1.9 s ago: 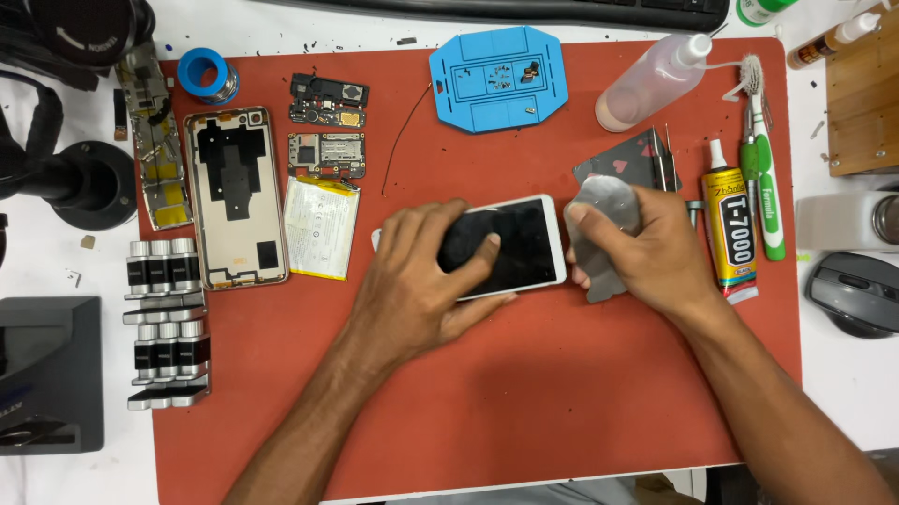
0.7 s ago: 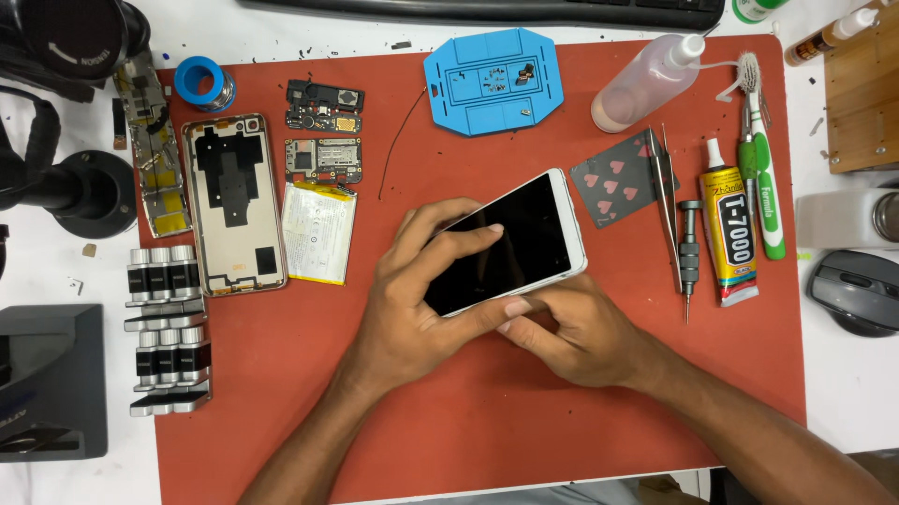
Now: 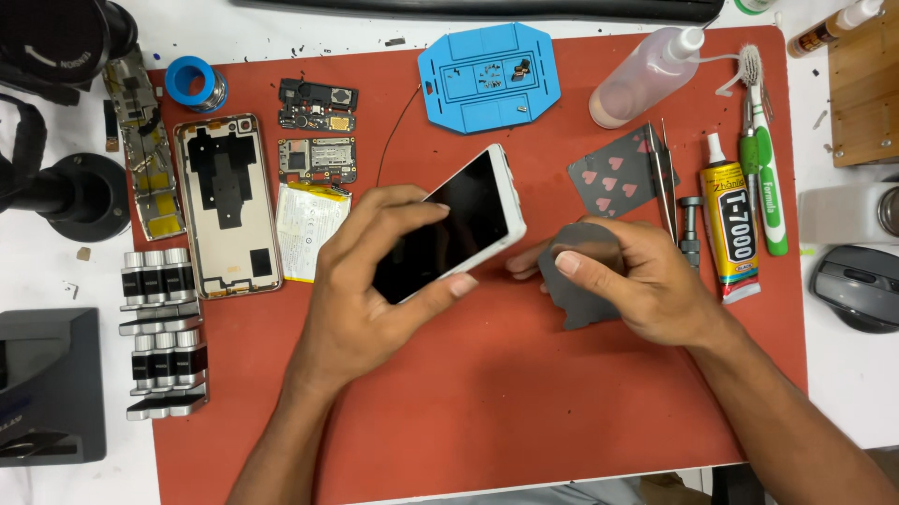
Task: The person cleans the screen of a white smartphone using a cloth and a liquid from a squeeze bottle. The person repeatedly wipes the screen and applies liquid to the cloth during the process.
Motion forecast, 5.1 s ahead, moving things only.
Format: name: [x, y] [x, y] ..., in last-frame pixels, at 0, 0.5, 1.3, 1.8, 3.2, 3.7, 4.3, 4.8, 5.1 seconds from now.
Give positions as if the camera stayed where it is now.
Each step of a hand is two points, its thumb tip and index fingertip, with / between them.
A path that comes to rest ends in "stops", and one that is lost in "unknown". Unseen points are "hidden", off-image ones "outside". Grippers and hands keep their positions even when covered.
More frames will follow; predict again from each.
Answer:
white smartphone: [438, 233] [478, 259] stops
thin metal pry tool: [582, 274] [659, 234] [620, 224] [596, 223] [594, 238] [604, 286] [586, 227] [601, 288] [591, 249]
left hand: [467, 275]/[443, 214] [509, 311]/[483, 240] [522, 288]/[502, 232] [518, 292]/[501, 231] [553, 283]/[498, 231] [554, 283]/[498, 231] [552, 287]/[506, 218] [554, 284]/[499, 227] [553, 285]/[505, 222]
right hand: [558, 260]/[534, 268] [647, 206]/[625, 229] [590, 203]/[591, 205] [570, 200]/[586, 235] [565, 221]/[588, 251] [574, 275]/[595, 310] [564, 207]/[591, 231] [571, 274]/[594, 311] [563, 226]/[595, 264]

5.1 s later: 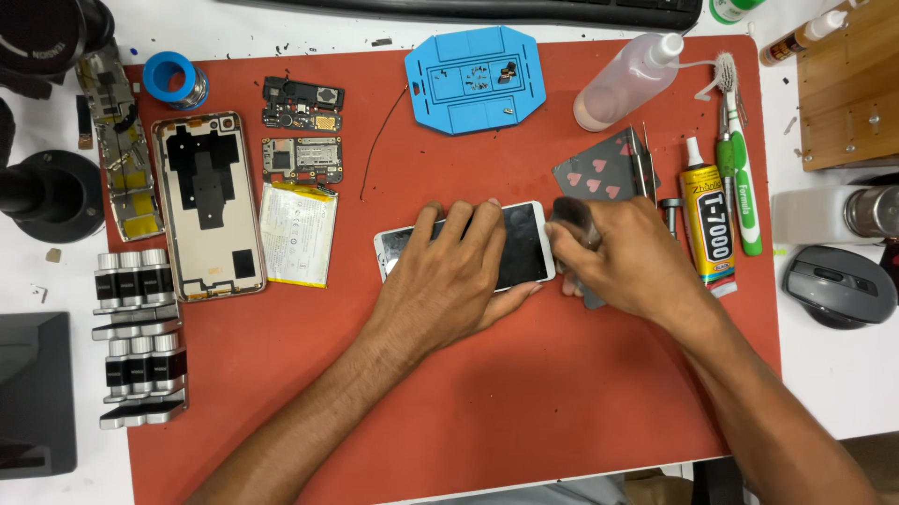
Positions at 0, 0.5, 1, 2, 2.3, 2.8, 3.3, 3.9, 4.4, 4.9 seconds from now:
thin metal pry tool: [577, 247] [585, 287] [572, 226] [591, 283] [601, 240] stops
translucent squeeze bottle: [627, 83] [627, 83] [627, 83] [627, 83] [627, 83] [627, 83] [625, 91] [611, 190] [614, 190] [618, 183]
left hand: [540, 283]/[493, 220] [541, 280]/[483, 232] [542, 282]/[488, 221] [543, 282]/[490, 214] [544, 291]/[494, 196] [546, 286]/[497, 202] [535, 291]/[502, 209] [540, 295]/[494, 191] [540, 295]/[498, 194] [542, 295]/[499, 197]
right hand: [550, 224]/[581, 262] [559, 270]/[578, 307] [545, 204]/[583, 226] [560, 266]/[580, 300] [558, 227]/[595, 196] [584, 187]/[609, 169] [598, 113]/[668, 50] [596, 216]/[606, 146] [620, 202]/[578, 181] [630, 191]/[585, 172]

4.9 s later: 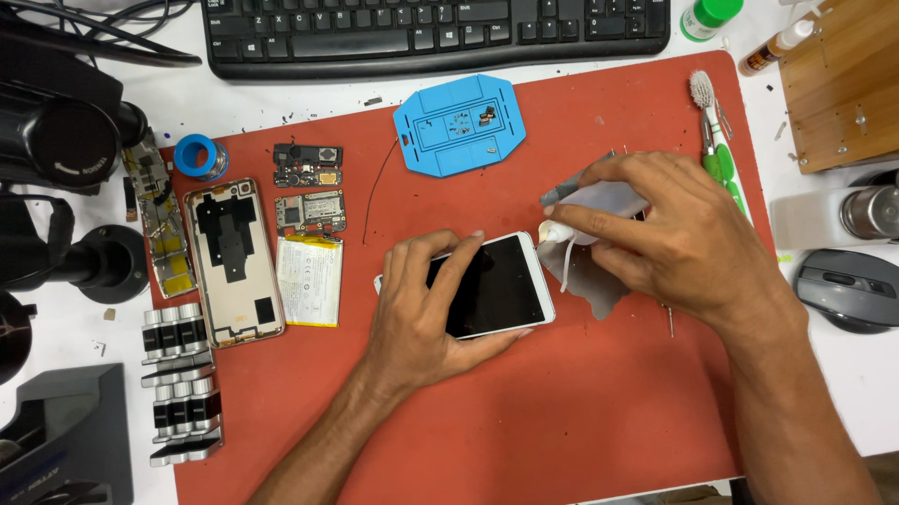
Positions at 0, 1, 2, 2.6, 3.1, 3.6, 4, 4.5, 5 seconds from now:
translucent squeeze bottle: [596, 212] [601, 208] [606, 205] [603, 209] [606, 204] [601, 210] [602, 219] [601, 232] [604, 242]
left hand: [531, 325]/[479, 238] [531, 322]/[481, 237] [532, 326]/[484, 236] [529, 324]/[492, 235] [532, 327]/[497, 239] [532, 325]/[495, 236] [533, 325]/[492, 235] [532, 321]/[487, 232] [532, 321]/[484, 232]
right hand: [605, 220]/[555, 208] [581, 209]/[555, 208] [606, 214]/[563, 210] [609, 221]/[567, 215] [615, 215]/[561, 205] [611, 223]/[569, 215] [590, 238]/[563, 231] [586, 252]/[566, 249] [587, 268]/[564, 264]

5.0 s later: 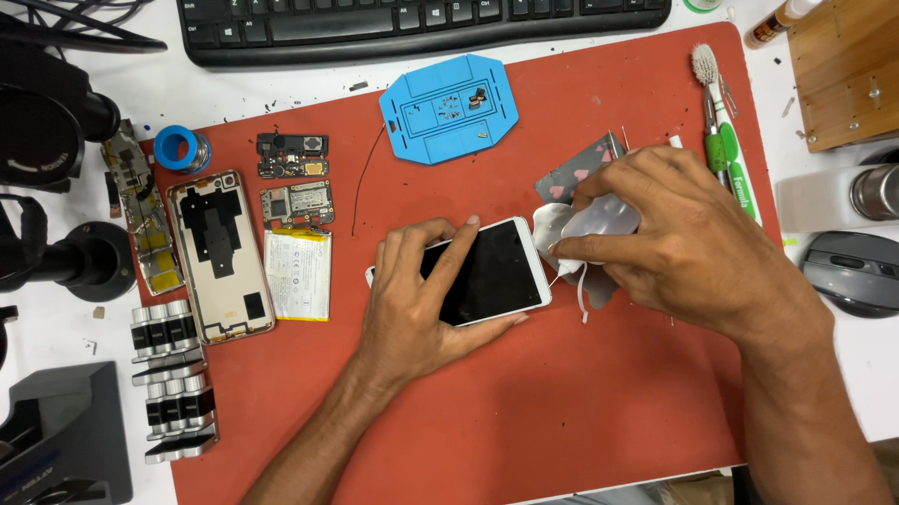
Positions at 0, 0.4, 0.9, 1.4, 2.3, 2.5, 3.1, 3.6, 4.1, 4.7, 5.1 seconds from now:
white smartphone: [464, 276] [463, 277] [463, 277] [464, 276] [462, 280] [461, 280] [425, 261] [425, 257] [387, 244] [428, 266] [394, 250]
thin metal pry tool: [577, 257] [577, 257] [577, 257] [577, 257] [577, 257] [577, 257] [567, 254] [566, 256] [468, 329] [442, 355] [457, 340]
translucent squeeze bottle: [598, 229] [598, 225] [600, 226] [608, 212] [593, 102] stops
left hand: [525, 312]/[473, 221] [524, 311]/[474, 220] [524, 311]/[474, 220] [525, 310]/[475, 220] [528, 315]/[489, 234] [526, 313]/[488, 231] [481, 285]/[436, 215] [477, 290]/[433, 206] [418, 271]/[389, 189] [476, 305]/[438, 212] [452, 276]/[394, 195]
right hand: [581, 256]/[556, 252] [578, 243]/[557, 248] [583, 241]/[558, 250] [602, 232]/[563, 222] [570, 141]/[648, 38] [623, 166]/[678, 150] [557, 287]/[592, 226] [553, 287]/[586, 223] [480, 312]/[473, 320] [470, 329]/[461, 339] [470, 320]/[470, 322]

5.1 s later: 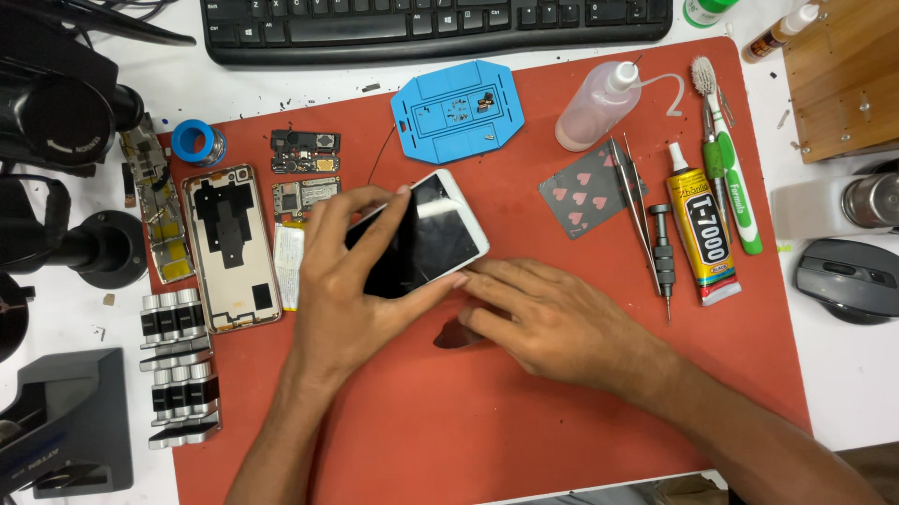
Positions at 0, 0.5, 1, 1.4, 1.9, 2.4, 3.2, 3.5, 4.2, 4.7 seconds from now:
white smartphone: [407, 241] [421, 263] [445, 258] stops
thin metal pry tool: [465, 331] [538, 270] [589, 211] [562, 229] [548, 225] [541, 236] [548, 264] [549, 268] [539, 237] [541, 245]
left hand: [461, 269]/[410, 188] [470, 297]/[440, 223] [507, 289]/[477, 223] [509, 288]/[477, 220] [509, 286]/[475, 224] [510, 283]/[474, 222] [513, 283]/[472, 224] [511, 283]/[473, 224] [509, 286]/[473, 224] [503, 287]/[478, 229]
right hand: [477, 314]/[477, 316] [551, 255]/[537, 261] [576, 215]/[582, 180] [529, 204]/[538, 223] [520, 199]/[535, 222] [520, 217]/[545, 230] [526, 246]/[551, 271] [524, 247]/[548, 277] [519, 214]/[543, 233] [516, 224]/[536, 245]

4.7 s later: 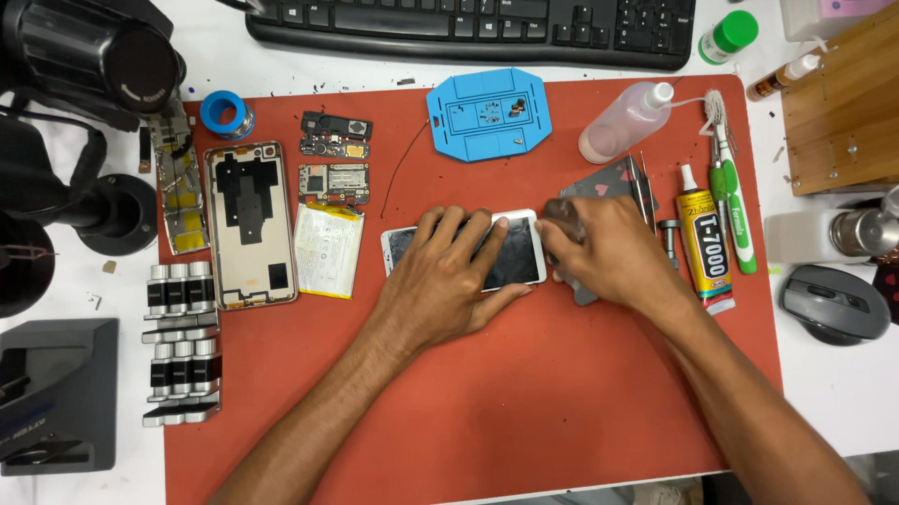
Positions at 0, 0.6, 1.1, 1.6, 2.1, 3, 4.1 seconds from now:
thin metal pry tool: [569, 245] [567, 236] [572, 260] [569, 250] [563, 224] [566, 241] [572, 260]
right hand: [540, 226]/[557, 248] [541, 215]/[549, 233] [553, 235]/[554, 257] [540, 220]/[549, 252] [537, 195]/[551, 227] [541, 220]/[549, 250] [542, 251]/[563, 279]

